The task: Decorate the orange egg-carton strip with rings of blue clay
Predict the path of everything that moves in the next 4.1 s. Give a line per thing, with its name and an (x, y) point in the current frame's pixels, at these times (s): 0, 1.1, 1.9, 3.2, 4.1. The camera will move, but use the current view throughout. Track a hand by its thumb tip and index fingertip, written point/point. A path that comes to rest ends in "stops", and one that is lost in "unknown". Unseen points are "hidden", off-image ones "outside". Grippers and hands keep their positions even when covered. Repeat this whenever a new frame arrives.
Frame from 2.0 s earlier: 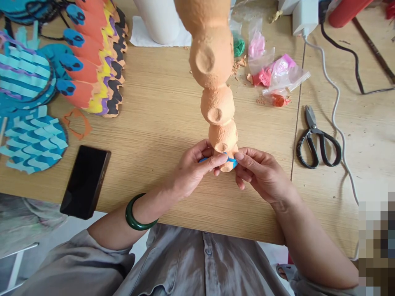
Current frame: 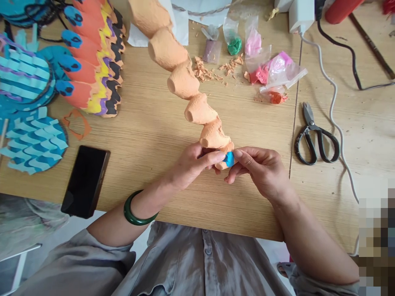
orange egg-carton strip: (185, 84) (177, 81) (181, 86) (172, 85) (162, 85)
left hand: (226, 152)/(226, 157) (228, 154)/(227, 154) (227, 154)/(226, 160) (233, 167)/(226, 161) (233, 158)/(219, 163)

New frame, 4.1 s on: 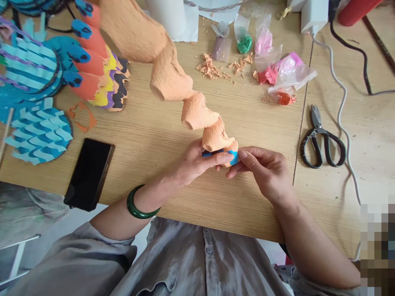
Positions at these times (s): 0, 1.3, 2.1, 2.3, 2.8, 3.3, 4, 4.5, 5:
orange egg-carton strip: (173, 81) (186, 76) (173, 84) (188, 75) (169, 81) (201, 72) (217, 57) (216, 48) (209, 54)
blue clay ring: (233, 157) (235, 155) (232, 160) (234, 153) (232, 161) (234, 155) (237, 151) (242, 150) (237, 153)
small lump of blue clay: (206, 154) (207, 162) (205, 154) (210, 156) (206, 155) (205, 154) (202, 153) (205, 159) hidden
left hand: (241, 157)/(226, 162) (230, 153)/(230, 156) (235, 156)/(226, 156) (240, 165)/(230, 161) (237, 154)/(227, 161) (234, 152)/(225, 158) (232, 151)/(236, 151) (237, 161)/(242, 152) (234, 159)/(235, 155)
right hand: (237, 151)/(228, 158) (244, 148)/(237, 159) (234, 156)/(226, 163) (244, 147)/(236, 158) (235, 154)/(226, 160) (241, 148)/(234, 159) (246, 147)/(242, 155) (249, 145)/(248, 155) (247, 147)/(240, 159)

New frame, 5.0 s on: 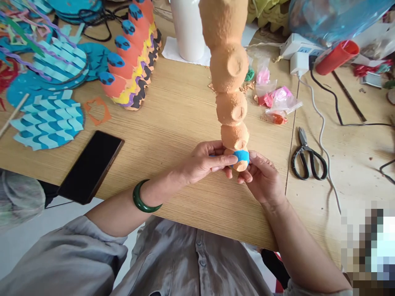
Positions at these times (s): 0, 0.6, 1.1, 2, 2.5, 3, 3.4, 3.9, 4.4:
orange egg-carton strip: (230, 78) (222, 83) (211, 87) (214, 108) (227, 87) (245, 82) (219, 84) (248, 84) (242, 86)
left hand: (241, 159)/(239, 158) (241, 156)/(240, 157) (242, 151)/(230, 156) (239, 149)/(232, 154) (240, 151)/(235, 158) (241, 155)/(236, 158) (243, 157)/(235, 160) (241, 155)/(233, 158) (244, 160)/(237, 159)

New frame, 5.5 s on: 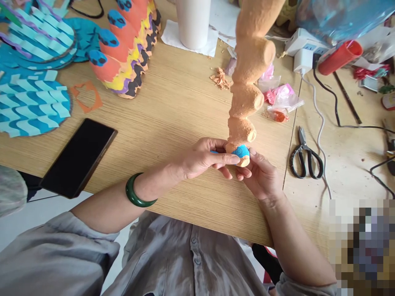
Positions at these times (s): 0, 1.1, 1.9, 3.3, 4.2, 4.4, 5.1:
orange egg-carton strip: (249, 79) (240, 74) (225, 80) (215, 81) (212, 83) (216, 79) (240, 80)
blue clay ring: (241, 152) (238, 149) (235, 155) (232, 159) (240, 153) stops
left hand: (246, 160)/(238, 160) (236, 146)/(231, 153) (241, 151)/(230, 158) (244, 155)/(233, 155) (244, 148)/(237, 155) stops
right hand: (250, 149)/(244, 157) (248, 153)/(241, 159) (243, 154)/(232, 158) (239, 163)/(232, 159) (248, 151)/(241, 161) (244, 153)/(239, 159) (252, 151)/(243, 158)

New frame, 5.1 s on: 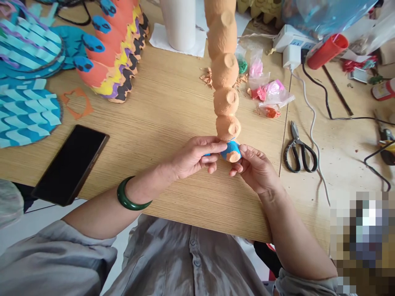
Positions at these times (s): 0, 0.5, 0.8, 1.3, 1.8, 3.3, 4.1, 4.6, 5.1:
orange egg-carton strip: (225, 77) (224, 76) (224, 79) (231, 77) (227, 82) (223, 101) (227, 100) (234, 103) (233, 104)
left hand: (233, 145)/(228, 150) (232, 150)/(229, 152) (236, 158)/(231, 159) (231, 144)/(226, 152) (229, 138)/(225, 147) (235, 143)/(231, 145) (238, 154)/(235, 147) (234, 152)/(237, 147) (235, 152)/(236, 144)
right hand: (242, 148)/(235, 156) (238, 148)/(234, 155) (235, 150)/(232, 159) (236, 150)/(227, 158) (243, 149)/(236, 155) (247, 148)/(239, 148) (237, 152)/(236, 153) (240, 154)/(236, 151) (245, 148)/(238, 156)

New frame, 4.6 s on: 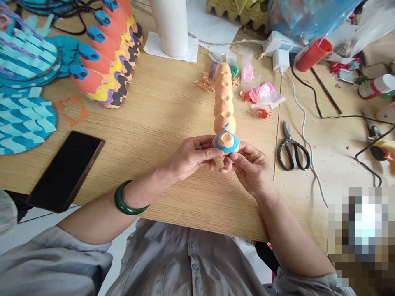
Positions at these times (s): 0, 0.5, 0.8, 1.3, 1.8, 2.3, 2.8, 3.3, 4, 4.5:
small lump of blue clay: (199, 149) (200, 150) (201, 151) (202, 153) (202, 153) (202, 154) (202, 154) (202, 155) (202, 157) hidden
left hand: (226, 152)/(230, 147) (227, 152)/(229, 144) (229, 155)/(228, 150) (229, 157)/(227, 147) (229, 157)/(229, 151) (231, 159)/(226, 153) (231, 158)/(227, 151) (228, 150)/(232, 148) (223, 145)/(232, 145) (224, 142)/(224, 148)
right hand: (232, 154)/(228, 152) (236, 148)/(232, 157) (236, 147)/(231, 158) (235, 148)/(231, 158) (228, 153)/(226, 152) (234, 145)/(224, 159) (234, 147)/(227, 158) (238, 144)/(231, 152) (241, 141)/(239, 151) (241, 136)/(229, 149)

